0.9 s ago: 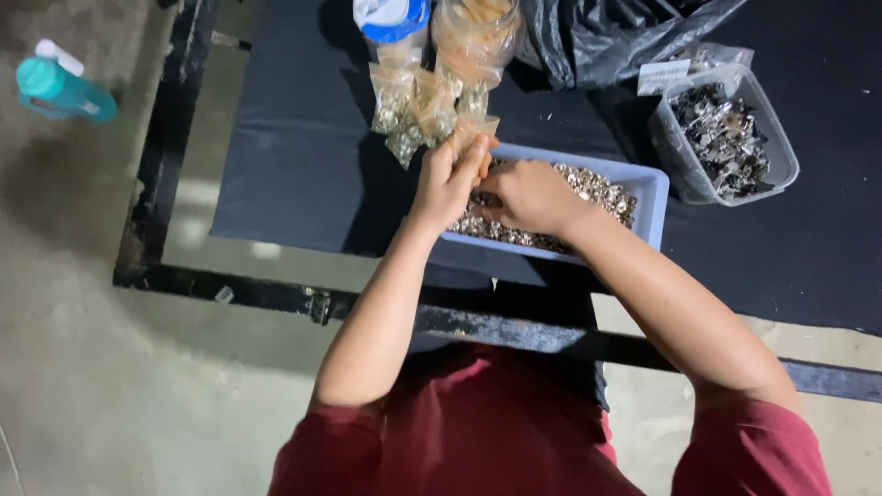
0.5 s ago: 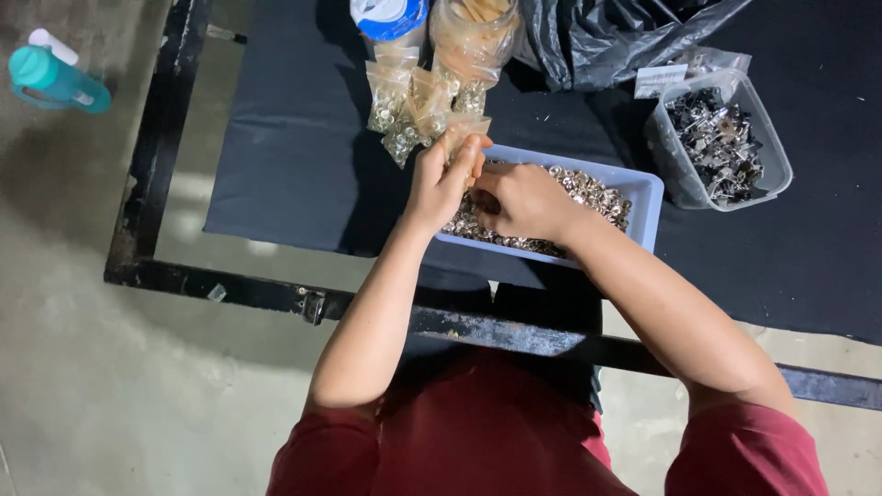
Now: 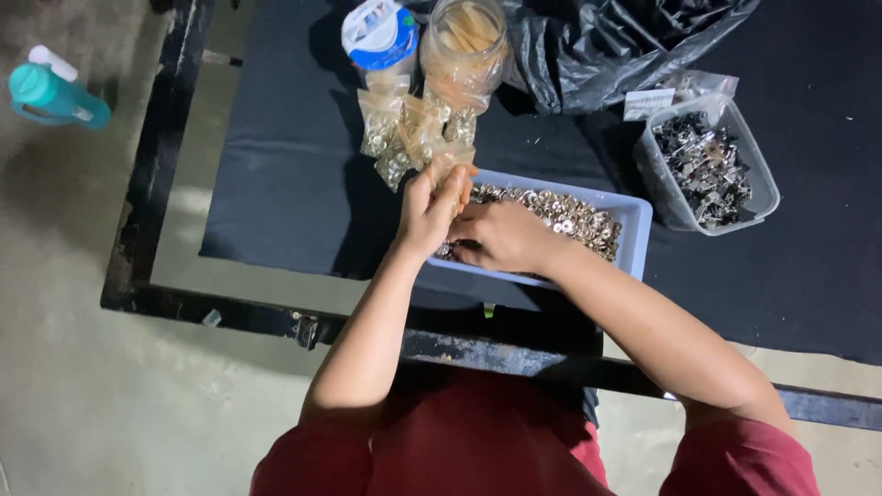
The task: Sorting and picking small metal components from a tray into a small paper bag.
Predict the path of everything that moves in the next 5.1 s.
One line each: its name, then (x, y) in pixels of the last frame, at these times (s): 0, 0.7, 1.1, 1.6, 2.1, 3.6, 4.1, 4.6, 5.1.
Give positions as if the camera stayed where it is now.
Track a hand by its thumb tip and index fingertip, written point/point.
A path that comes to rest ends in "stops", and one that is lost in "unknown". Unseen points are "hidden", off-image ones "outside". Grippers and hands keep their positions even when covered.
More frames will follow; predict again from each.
small translucent tan zip bag: (451, 168) (480, 167) (475, 150) (471, 159) (468, 157) (452, 148) stops
left hand: (460, 169)/(475, 176) (492, 167)/(483, 169) (487, 154)/(491, 165) (481, 158)/(488, 172) (475, 157)/(486, 168) (461, 143)/(474, 157) (463, 144)/(476, 158) stops
right hand: (452, 256)/(453, 242) (457, 253)/(458, 238) (467, 253)/(468, 241) (462, 264)/(448, 258) (456, 239)/(465, 230) (464, 236)/(478, 231) (463, 247)/(475, 239) (469, 248)/(471, 242) (459, 248)/(451, 235)

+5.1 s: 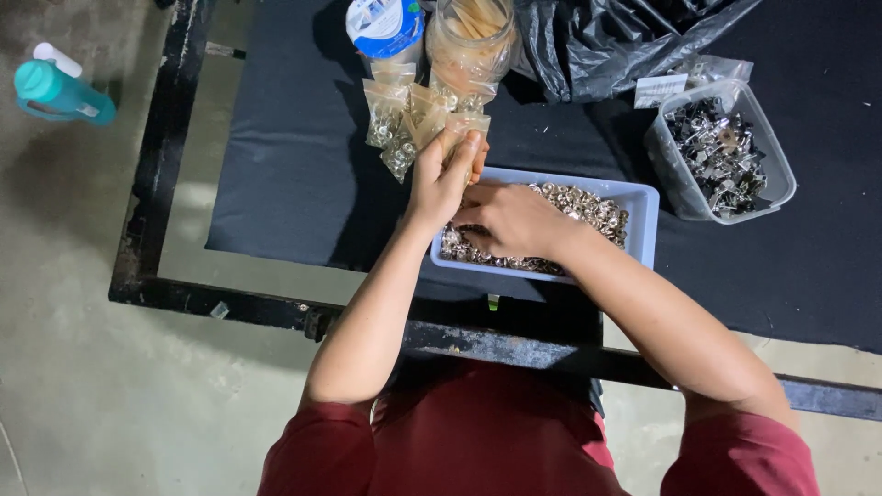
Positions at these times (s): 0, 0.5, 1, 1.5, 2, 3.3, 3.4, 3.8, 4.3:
right hand: (466, 238)/(457, 225) (477, 235)/(490, 224) (469, 233)/(482, 223) (464, 230)/(463, 225) (478, 224)/(483, 213) (468, 233)/(470, 212) (455, 247)/(451, 231) (475, 219)/(472, 211) (463, 232)/(468, 234)

